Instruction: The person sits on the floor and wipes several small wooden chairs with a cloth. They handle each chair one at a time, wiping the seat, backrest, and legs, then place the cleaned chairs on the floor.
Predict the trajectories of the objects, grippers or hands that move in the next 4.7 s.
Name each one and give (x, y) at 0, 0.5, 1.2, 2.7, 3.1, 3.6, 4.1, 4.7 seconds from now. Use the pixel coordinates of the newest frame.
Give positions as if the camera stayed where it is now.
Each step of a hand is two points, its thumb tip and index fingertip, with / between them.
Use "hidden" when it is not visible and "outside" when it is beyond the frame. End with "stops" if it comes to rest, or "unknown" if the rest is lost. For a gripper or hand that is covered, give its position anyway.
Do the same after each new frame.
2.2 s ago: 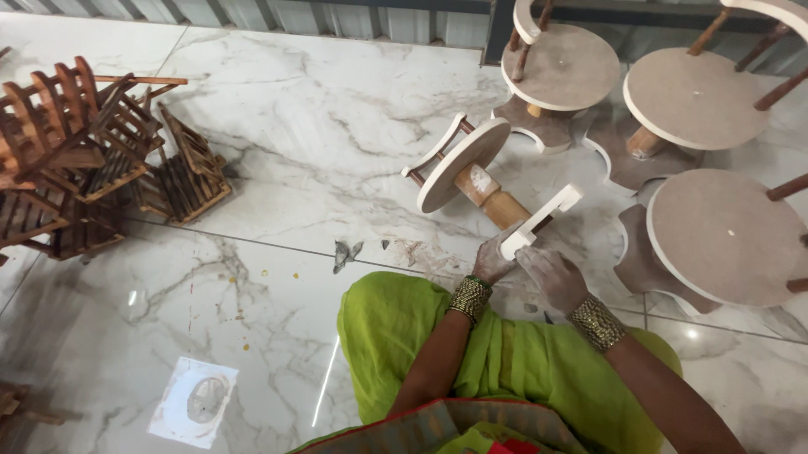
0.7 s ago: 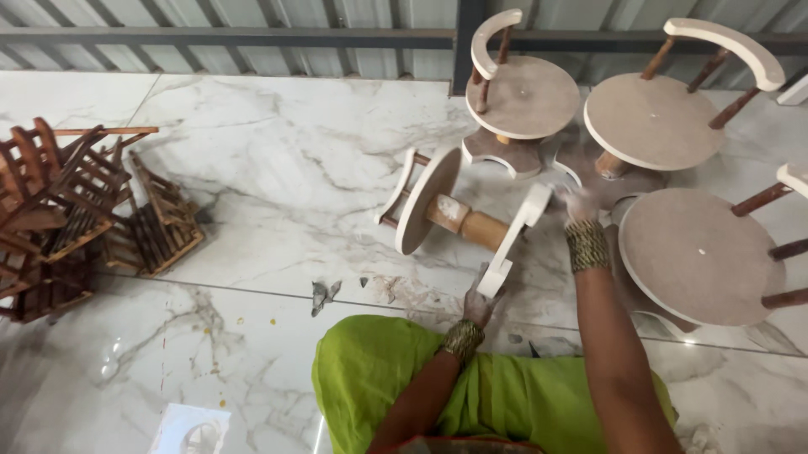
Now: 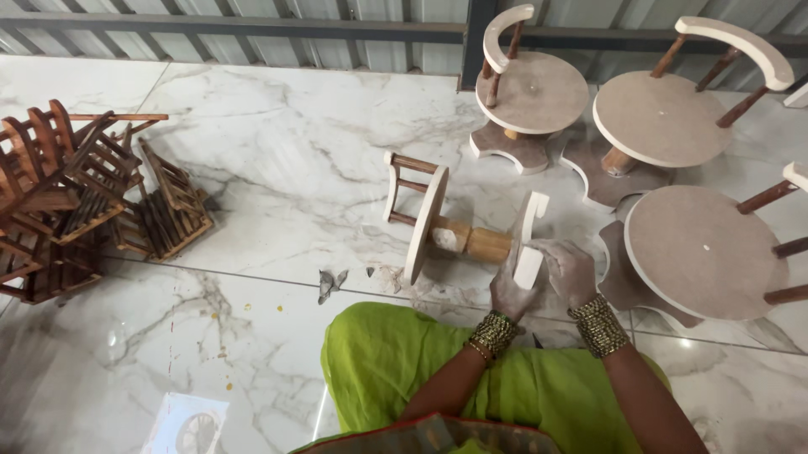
small round wooden chair: (448, 232) (466, 214) (467, 211) (441, 124) (447, 136) (446, 138) (417, 143) (304, 135)
small grey cloth: (549, 213) (535, 234) (533, 250) (584, 258) (583, 264) (584, 267) (563, 266) (547, 252)
left hand: (545, 272)/(517, 239) (511, 284)/(513, 241) (513, 281)/(512, 238) (464, 146)/(484, 117) (481, 150)/(455, 111) (423, 156)/(393, 156) (414, 161)/(415, 155) (339, 139)/(345, 135)
right hand: (543, 250)/(531, 241) (569, 235)/(540, 215) (535, 253)/(528, 246) (582, 249)/(581, 241) (582, 256)/(581, 247) (582, 257)/(580, 249) (561, 254)/(561, 247) (546, 244)/(546, 238)

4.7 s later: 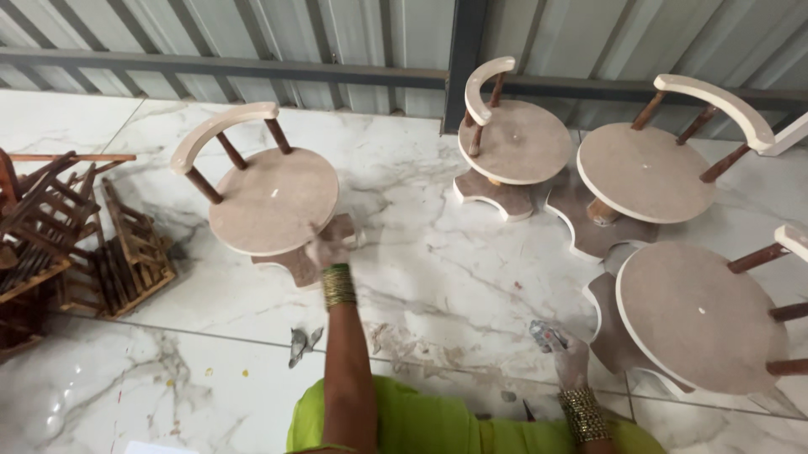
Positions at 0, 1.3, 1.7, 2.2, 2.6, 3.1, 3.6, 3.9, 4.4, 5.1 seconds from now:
small round wooden chair: (515, 143) (472, 270) (472, 274) (478, 275) (476, 277) (477, 274) (478, 275) (480, 278) (478, 280) (473, 264)
small grey cloth: (545, 334) (575, 359) (525, 234) hidden hidden hidden hidden hidden hidden hidden
left hand: (310, 210)/(318, 202) (441, 271)/(440, 269) (421, 280)/(410, 271) (412, 273)/(400, 258) (410, 269)/(399, 253) (410, 270)/(397, 252) (406, 276)/(394, 257) (405, 277)/(389, 253) (408, 276)/(390, 254) (521, 336)/(531, 296)
right hand: (544, 326)/(543, 317) (571, 344)/(573, 340) (528, 229)/(527, 215) (432, 208)/(419, 200) (428, 195)/(422, 184) (433, 198)/(422, 193) (432, 303)/(416, 294) (477, 264)/(478, 253) (493, 329)/(483, 314) (567, 312)/(563, 294)

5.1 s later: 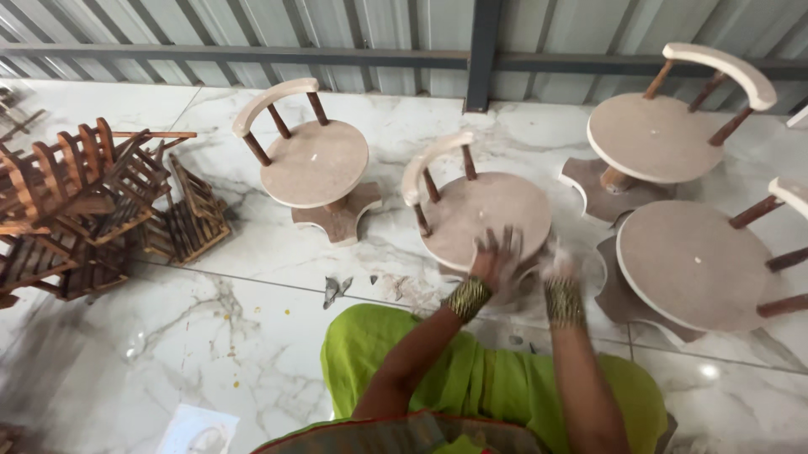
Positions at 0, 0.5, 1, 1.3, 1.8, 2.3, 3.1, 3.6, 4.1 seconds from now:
small grey cloth: hidden (472, 211) (480, 174) hidden hidden hidden (463, 219) (471, 171) (471, 170)
left hand: (514, 257)/(522, 222) (478, 215)/(474, 196) (465, 222)/(461, 190) (466, 222)/(463, 190) (459, 229)/(454, 198) (462, 226)/(459, 196) (480, 230)/(465, 196) (472, 247)/(462, 207) (471, 256)/(459, 212)
right hand: (549, 228)/(547, 216) (472, 221)/(470, 202) (484, 174)/(479, 160) (474, 186)/(467, 176) (481, 160)/(475, 158) (466, 179)/(460, 166) (469, 219)/(460, 201) (464, 162)/(459, 158) (466, 163)/(464, 156)

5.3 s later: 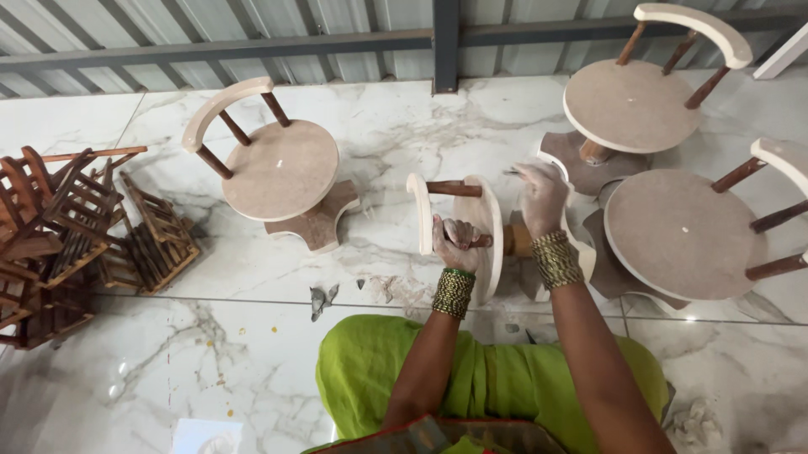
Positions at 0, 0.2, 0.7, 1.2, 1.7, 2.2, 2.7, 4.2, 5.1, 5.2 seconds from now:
small round wooden chair: (492, 237) (497, 236) (502, 222) (397, 146) (410, 143) (392, 122) (383, 117) stops
small round wooden chair: (631, 107) (631, 107) (631, 107) (631, 107) (631, 107) (631, 107) (631, 107) (519, 218) (512, 214) (511, 218)
small grey cloth: (518, 172) hidden hidden hidden hidden hidden hidden (579, 303) (528, 243) (531, 241)
left hand: (432, 213)/(451, 242) (439, 213)/(456, 242) (447, 160)/(467, 175) (445, 57)/(453, 73) (478, 155)/(460, 112) (442, 142)/(441, 109) (561, 112)/(533, 116) (556, 268)/(552, 258) (469, 236)/(472, 225) (472, 255)/(473, 239)
right hand: (526, 175)/(516, 165) (502, 208)/(494, 199) (566, 290)/(558, 278) (576, 277)/(575, 267) (574, 273)/(571, 263) (574, 273)/(575, 266) (563, 275)/(559, 267) (578, 291)/(577, 281) (529, 254)/(532, 218) (532, 247)/(527, 223)

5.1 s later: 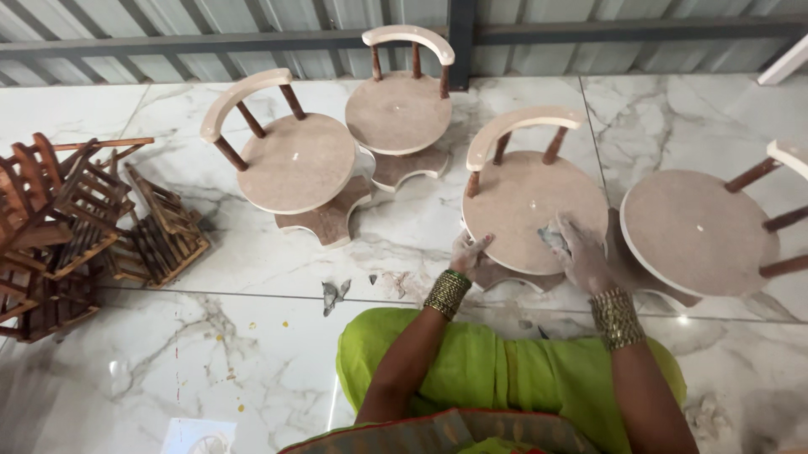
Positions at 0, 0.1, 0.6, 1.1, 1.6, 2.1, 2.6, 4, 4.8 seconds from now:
small round wooden chair: (534, 209) (533, 214) (528, 218) (526, 211) (521, 211) (526, 208) (528, 212) (519, 210) (515, 208)
small grey cloth: (553, 238) (556, 236) (555, 212) (515, 135) (531, 157) (477, 188) (502, 136) hidden (508, 110)
left hand: (495, 230)/(496, 220) (499, 248)/(498, 233) (479, 242)/(460, 240) (473, 224)/(465, 194) (474, 224)/(466, 196) (476, 221)/(461, 193) (472, 220)/(465, 195) (477, 212)/(463, 190) (469, 214)/(462, 196)
right hand: (554, 249)/(558, 213) (557, 242)/(552, 218) (551, 210)/(547, 202) (511, 129)/(515, 118) (520, 159)/(516, 148) (487, 195)/(481, 180) (505, 137)/(504, 120) (465, 207)/(455, 199) (513, 108)/(503, 106)

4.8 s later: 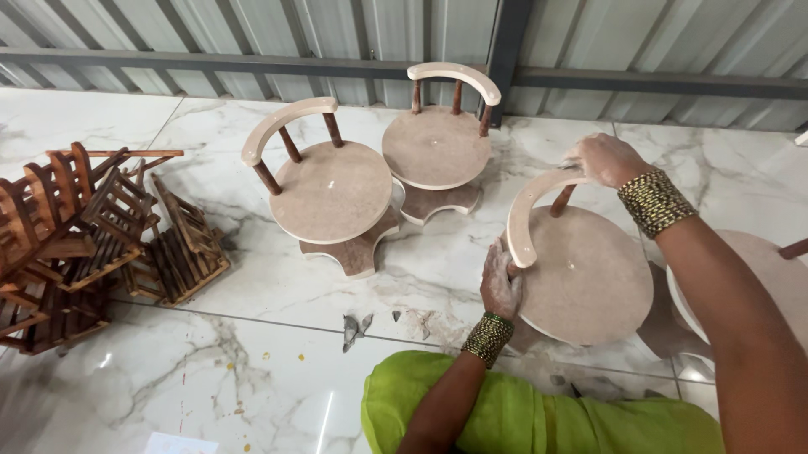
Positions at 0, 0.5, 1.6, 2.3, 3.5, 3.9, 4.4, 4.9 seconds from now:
small round wooden chair: (574, 269) (576, 274) (585, 290) (544, 236) (559, 272) (564, 272) (582, 254) (598, 167)
small grey cloth: (569, 164) hidden (670, 331) (564, 235) (645, 273) (650, 332) (665, 341) (646, 313)
left hand: (518, 267)/(511, 247) (522, 269)/(514, 250) (541, 308)/(533, 294) (509, 192)/(502, 205) (511, 249)/(508, 243) (541, 297)/(535, 287) (582, 286)/(581, 279) (586, 183)/(584, 172)
right hand: (577, 162)/(564, 159) (611, 202)/(616, 200) (669, 334)/(672, 327) (571, 245)/(569, 229) (618, 257)/(615, 244) (652, 314)/(646, 308) (670, 335)/(664, 322) (654, 316)/(651, 306)

